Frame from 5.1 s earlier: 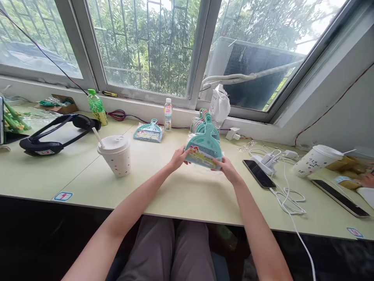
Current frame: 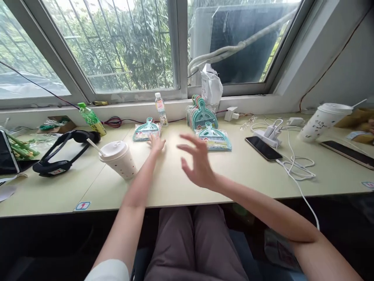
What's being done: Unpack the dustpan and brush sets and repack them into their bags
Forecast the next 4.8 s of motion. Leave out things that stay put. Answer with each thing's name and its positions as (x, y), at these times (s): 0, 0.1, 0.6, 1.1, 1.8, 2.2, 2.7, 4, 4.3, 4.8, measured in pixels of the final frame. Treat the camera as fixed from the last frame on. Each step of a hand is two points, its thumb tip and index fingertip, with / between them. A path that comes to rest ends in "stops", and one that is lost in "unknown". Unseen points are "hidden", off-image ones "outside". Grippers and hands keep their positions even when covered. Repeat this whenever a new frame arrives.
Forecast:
teal dustpan: (146, 131) (146, 131) (146, 131) (153, 135) (186, 145) (190, 138) (185, 134) (187, 134) (186, 135) (182, 135)
small teal hand brush: (146, 131) (146, 131) (146, 131) (153, 135) (187, 145) (190, 138) (185, 134) (187, 134) (186, 135) (182, 134)
clear plastic bag: (146, 133) (146, 133) (146, 133) (152, 136) (188, 147) (191, 141) (186, 137) (188, 137) (188, 138) (184, 138)
colorful paper label card: (144, 136) (144, 136) (144, 136) (165, 142) (194, 151) (194, 146) (189, 140) (192, 140) (190, 141) (187, 140)
left hand: (166, 138)/(158, 132) (162, 141)/(154, 134) (159, 141)/(158, 137) (165, 137)/(167, 138) (159, 131)/(158, 129) (183, 137)/(182, 137) (175, 134)/(174, 134) (167, 131)/(174, 132) (168, 135)/(173, 135) (162, 133)/(168, 134)

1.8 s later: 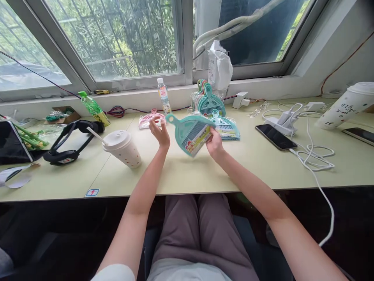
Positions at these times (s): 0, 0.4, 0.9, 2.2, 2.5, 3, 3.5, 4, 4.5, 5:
teal dustpan: (191, 133) (195, 126) (189, 122) (191, 121) (190, 123) (186, 123) (190, 122) (192, 125) (189, 129) (186, 139)
small teal hand brush: (192, 133) (195, 125) (189, 121) (191, 121) (190, 122) (186, 122) (191, 122) (192, 125) (190, 129) (187, 138)
clear plastic bag: (192, 135) (196, 128) (190, 124) (193, 124) (192, 126) (188, 125) (191, 124) (192, 127) (185, 130) (176, 132)
colorful paper label card: (198, 140) (199, 134) (194, 129) (197, 129) (194, 130) (192, 130) (196, 130) (198, 133) (199, 136) (196, 141)
left hand: (161, 119)/(161, 117) (187, 125)/(186, 126) (178, 122)/(178, 122) (170, 119)/(178, 120) (171, 123)/(176, 124) (165, 121)/(171, 122) (170, 121)/(175, 119) (171, 121)/(176, 123) (164, 119)/(169, 121) (176, 123)/(171, 121)
right hand: (210, 126)/(209, 125) (212, 125)/(212, 122) (200, 130)/(197, 130) (198, 126)/(202, 131) (200, 122)/(201, 131) (207, 123)/(205, 120) (203, 123)/(206, 121) (198, 127)/(203, 122) (197, 128)/(202, 124) (193, 135)/(196, 129)

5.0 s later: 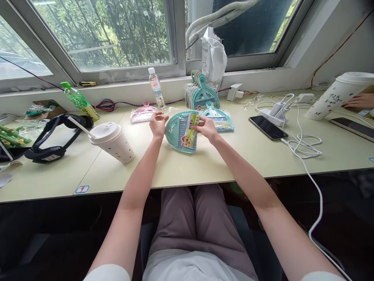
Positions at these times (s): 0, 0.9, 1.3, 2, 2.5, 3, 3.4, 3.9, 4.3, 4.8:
teal dustpan: (180, 131) (195, 114) (194, 115) (184, 118) (189, 123) (194, 120) (191, 119) (178, 138) (177, 141) (182, 144)
small teal hand brush: (182, 130) (195, 114) (195, 114) (185, 117) (190, 122) (196, 122) (206, 133) (259, 155) (264, 161) (251, 161)
clear plastic bag: (170, 125) (153, 118) (145, 118) stops
colorful paper label card: (191, 132) (208, 117) (208, 116) (265, 110) (282, 135) stops
left hand: (170, 115)/(164, 113) (145, 123)/(147, 120) (166, 119)/(172, 120) (172, 114)/(174, 120) (178, 114)/(180, 119) (192, 118)/(189, 115) (174, 111)/(177, 113) (172, 125)/(168, 129) (165, 124)/(166, 132) (175, 132)/(169, 136)
right hand: (187, 127)/(191, 121) (204, 111)/(211, 110) (204, 113)/(210, 111) (259, 98)/(247, 111) (255, 104)/(245, 106) (192, 116)/(197, 118) (202, 110)/(205, 116) (251, 141)/(258, 144) (254, 145)/(260, 145) (238, 150)/(244, 151)

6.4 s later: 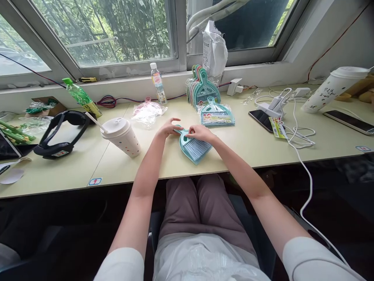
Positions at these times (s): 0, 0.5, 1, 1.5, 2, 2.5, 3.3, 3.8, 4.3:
teal dustpan: (193, 145) (194, 144) (193, 137) (192, 131) (190, 126) (189, 131) (187, 114) (191, 114) (187, 109)
small teal hand brush: (195, 145) (196, 145) (192, 138) (192, 132) (190, 127) (189, 131) (188, 112) (191, 113) (188, 108)
colorful paper label card: (278, 128) (278, 128) (278, 128) (278, 128) (280, 126) (236, 112) (196, 121) (199, 116) (197, 114)
left hand: (184, 130)/(181, 121) (185, 131)/(183, 125) (188, 117)/(190, 118) (188, 129)/(188, 121) (185, 127)/(187, 118) (183, 131)/(186, 120) (182, 113)/(180, 104) (188, 116)/(186, 107) (185, 116)/(183, 105)
right hand: (185, 136)/(189, 135) (187, 137)/(190, 136) (189, 127)/(193, 128) (239, 110)/(241, 108) (284, 135)/(278, 131) (236, 102)/(235, 104) (203, 117)/(198, 118) (204, 114)/(199, 115) (200, 110)/(205, 102)

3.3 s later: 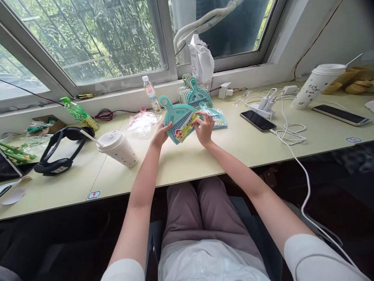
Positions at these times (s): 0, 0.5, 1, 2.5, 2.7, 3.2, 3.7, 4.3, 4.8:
clear plastic bag: (144, 124) (144, 124) (144, 124) (144, 124) (144, 124) (144, 124) (144, 124) (152, 123) (148, 123)
left hand: (174, 121)/(172, 112) (180, 123)/(178, 114) (178, 124)/(175, 113) (182, 125)/(178, 116) (182, 126)/(178, 117) (182, 125)/(177, 115) (180, 121)/(178, 115) (153, 132)/(158, 133) (166, 131)/(162, 123)
right hand: (195, 122)/(190, 124) (196, 120)/(191, 121) (191, 117)/(196, 109) (189, 124)/(192, 120) (189, 125)/(192, 120) (189, 125)/(192, 121) (190, 122)/(192, 120) (190, 124)/(192, 121) (190, 126)/(191, 123)

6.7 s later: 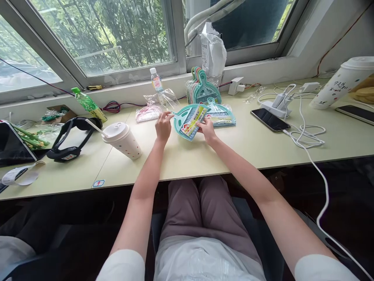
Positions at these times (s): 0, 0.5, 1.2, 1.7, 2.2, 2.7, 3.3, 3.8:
teal dustpan: (189, 121) (193, 113) (191, 110) (195, 106) (195, 108) (193, 104) (192, 103) (179, 121)
small teal hand brush: (189, 119) (193, 111) (191, 109) (196, 105) (195, 107) (194, 104) (193, 103) (180, 119)
clear plastic bag: (162, 101) (169, 96) (178, 96) (188, 94) (189, 93) (183, 93) (189, 95) (174, 117)
colorful paper label card: (195, 123) (199, 116) (197, 115) (201, 113) (199, 115) (201, 113) (204, 110) (192, 117)
left hand: (167, 119)/(175, 116) (170, 115)/(177, 111) (175, 110)/(177, 106) (189, 115)/(193, 113) (190, 117)/(180, 106) (190, 119)/(171, 105) (198, 123)/(202, 116) (196, 117)/(194, 110)
right hand: (195, 122)/(197, 119) (198, 118)/(202, 115) (197, 115)/(199, 114) (200, 114)/(203, 112) (198, 115)/(203, 114) (199, 115)/(203, 112) (198, 115)/(203, 113) (188, 126)/(189, 120)

